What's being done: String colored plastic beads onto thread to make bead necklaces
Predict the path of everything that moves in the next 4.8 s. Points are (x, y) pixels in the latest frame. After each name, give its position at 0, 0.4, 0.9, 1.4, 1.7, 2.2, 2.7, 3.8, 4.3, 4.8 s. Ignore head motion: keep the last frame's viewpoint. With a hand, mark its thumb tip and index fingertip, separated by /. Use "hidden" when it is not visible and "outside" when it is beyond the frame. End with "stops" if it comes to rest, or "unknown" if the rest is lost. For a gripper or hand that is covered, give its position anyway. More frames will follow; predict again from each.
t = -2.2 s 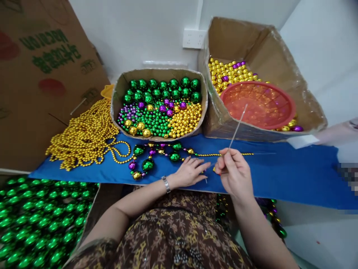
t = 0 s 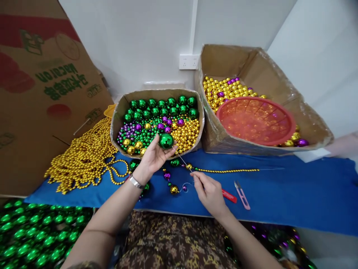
long beading needle: (184, 163) (183, 163) (186, 169) (186, 169) (187, 169) (185, 160) (190, 158) (186, 170) (191, 168) (194, 155)
large green bead: (166, 141) (170, 148) (175, 158) (176, 159) (177, 159) (193, 168) (199, 166) (191, 176) (189, 180) (192, 185)
small gold bead: hidden hidden hidden hidden hidden hidden (187, 138) (186, 166) (191, 171) (189, 171)
left hand: (159, 133)/(170, 137) (167, 144)/(171, 140) (172, 156)/(175, 148) (175, 159)/(175, 149) (174, 157)/(176, 148) (177, 149)/(182, 141) (186, 141)/(186, 137) (186, 165)/(185, 164) (188, 166)/(189, 165) (192, 191)/(195, 161)
right hand: (195, 177)/(189, 175) (195, 177)/(190, 175) (195, 179)/(189, 177) (195, 179)/(190, 178) (196, 180)/(191, 178) (198, 178)/(194, 179) (203, 177)/(199, 177) (197, 182)/(194, 182) (195, 177)/(193, 169) (193, 175)/(188, 171)

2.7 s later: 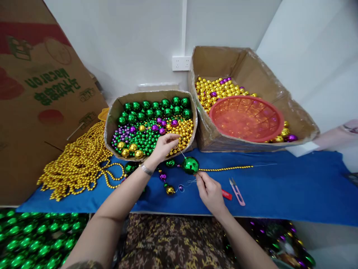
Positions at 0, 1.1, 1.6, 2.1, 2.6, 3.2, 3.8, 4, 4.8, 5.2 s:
multicolored bead necklace: (162, 176) (162, 176) (162, 176) (162, 176) (159, 171) (157, 168) (160, 173) (161, 171) (148, 188) (148, 188)
long beading needle: (185, 158) (181, 170) (185, 168) (188, 155) (218, 150) (215, 155) (256, 156) (286, 160) (191, 159) (179, 165)
large green bead: (191, 165) (185, 176) (182, 180) (183, 184) (190, 180) (176, 193) stops
small gold bead: (180, 138) (180, 166) (183, 169) (183, 170) (185, 182) stops
purple bead: hidden hidden hidden hidden hidden hidden hidden hidden (158, 123) (164, 145)
left hand: (180, 142)/(180, 138) (181, 165)/(179, 164) (181, 166)/(182, 165) (186, 190)/(189, 161) (188, 186)/(191, 172) (177, 185)/(177, 171) (193, 183)/(192, 182) (186, 179)/(187, 179) (158, 131)/(160, 127) (160, 143)/(164, 139)
right hand: (198, 176)/(193, 176) (192, 182)/(190, 182) (190, 177)/(187, 169) (187, 174)/(182, 171) (214, 163)/(209, 164) (208, 170)/(203, 171) (235, 166)/(229, 167) (257, 163)/(250, 163) (196, 176)/(189, 174) (188, 181)/(183, 178)

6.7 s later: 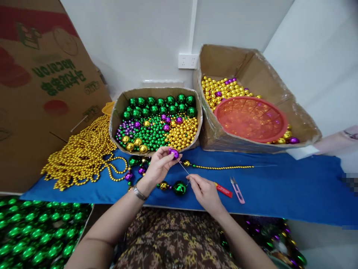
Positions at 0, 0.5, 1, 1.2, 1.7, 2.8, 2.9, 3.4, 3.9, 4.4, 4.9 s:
long beading needle: (183, 166) (184, 160) (182, 159) (182, 158) (181, 157) (201, 156) (196, 156) (184, 161) (179, 160) (178, 160) (182, 163)
purple bead: (174, 154) (190, 167) (189, 169) (189, 169) (189, 168) (205, 166) (201, 165) (190, 169) (184, 168) (185, 169) (186, 172)
left hand: (174, 154)/(172, 150) (164, 143)/(165, 143) (170, 142)/(172, 140) (170, 144)/(173, 143) (169, 145)/(173, 142) (163, 146)/(166, 143) (151, 134)/(154, 132) (144, 139)/(149, 138) (166, 144)/(168, 140) (166, 145)/(167, 143) (185, 164)/(186, 164)
right hand: (191, 179)/(186, 178) (195, 176)/(192, 179) (194, 177)/(190, 180) (195, 178)/(190, 180) (195, 177)/(190, 179) (211, 174)/(205, 175) (206, 175)/(201, 177) (196, 178)/(192, 182) (191, 177)/(188, 181) (191, 179)/(188, 182) (188, 177)/(188, 177)

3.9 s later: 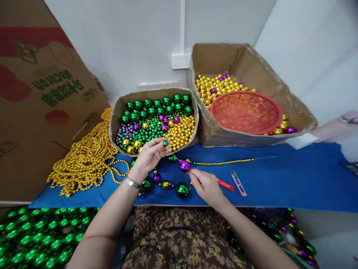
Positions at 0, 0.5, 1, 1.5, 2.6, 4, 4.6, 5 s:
multicolored bead necklace: (156, 179) (156, 179) (156, 179) (154, 179) (174, 178) (184, 178) (177, 175) (167, 183)
long beading needle: (177, 158) (177, 158) (182, 161) (194, 171) (250, 171) (253, 186) stops
purple bead: (184, 166) (185, 167) (187, 170) hidden (182, 169) (187, 169) (181, 172) (179, 174)
left hand: (164, 143)/(166, 140) (164, 144)/(165, 143) (185, 162)/(185, 161) (192, 169)/(194, 170) (185, 153)/(185, 155) (188, 154)/(186, 156) (186, 149)/(185, 152) (189, 155)/(186, 160)
right hand: (191, 174)/(188, 178) (191, 175)/(189, 179) (190, 174)/(189, 175) (192, 168)/(190, 166) (248, 161)/(247, 162) (246, 153)/(242, 152) (227, 153)/(223, 151) (186, 152)/(180, 151)

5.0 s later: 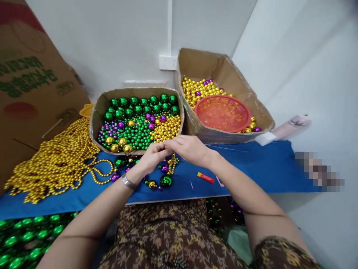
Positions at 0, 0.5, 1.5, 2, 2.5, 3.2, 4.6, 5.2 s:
multicolored bead necklace: (152, 173) (150, 173) (153, 174) (152, 169) (158, 169) (156, 171) stops
large green bead: (166, 181) (166, 181) (166, 181) (166, 181) (166, 181) (166, 181) (166, 181) (167, 168)
purple bead: (164, 169) (168, 170) (168, 170) (168, 170) (168, 170) (164, 168) hidden (170, 160)
left hand: (174, 150)/(171, 155) (173, 151)/(172, 154) (179, 126)/(176, 130) (180, 162)/(178, 165) (187, 155)/(176, 161) (175, 151)/(174, 154) (177, 154)/(174, 154) (166, 150)/(166, 155)
right hand: (171, 148)/(165, 147) (190, 138)/(187, 145) unknown

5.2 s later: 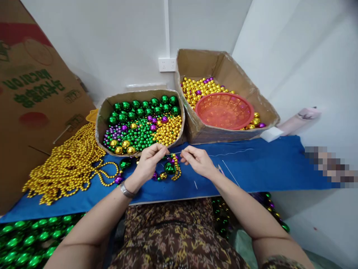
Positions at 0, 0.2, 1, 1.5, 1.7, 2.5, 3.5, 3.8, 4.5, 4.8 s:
multicolored bead necklace: (157, 172) (157, 171) (159, 169) (157, 164) (152, 159) (155, 171) (164, 171) (164, 171) stops
large green bead: (169, 168) (174, 165) (173, 160) (163, 156) (159, 144) (149, 143) (179, 131) (178, 133) (176, 136) (176, 136)
purple bead: (172, 161) (172, 159) (170, 159) (168, 148) (162, 135) (151, 118) (178, 137) (178, 140) (177, 146) (176, 147)
left hand: (167, 150)/(167, 155) (159, 150)/(160, 155) (159, 150)/(157, 157) (171, 124)/(163, 130) (168, 102)/(154, 112) (142, 56)/(130, 76) (181, 132)/(175, 139) (183, 140)/(176, 146) (181, 152)/(177, 159) (176, 150)/(173, 157)
right hand: (181, 154)/(182, 159) (183, 156)/(183, 161) (188, 149)/(188, 154) (179, 143)/(188, 145) (175, 132)/(191, 130) (185, 119)/(196, 132) (186, 146)/(186, 150) (182, 142)/(180, 142) (180, 150)/(179, 153) (179, 149)/(179, 153)

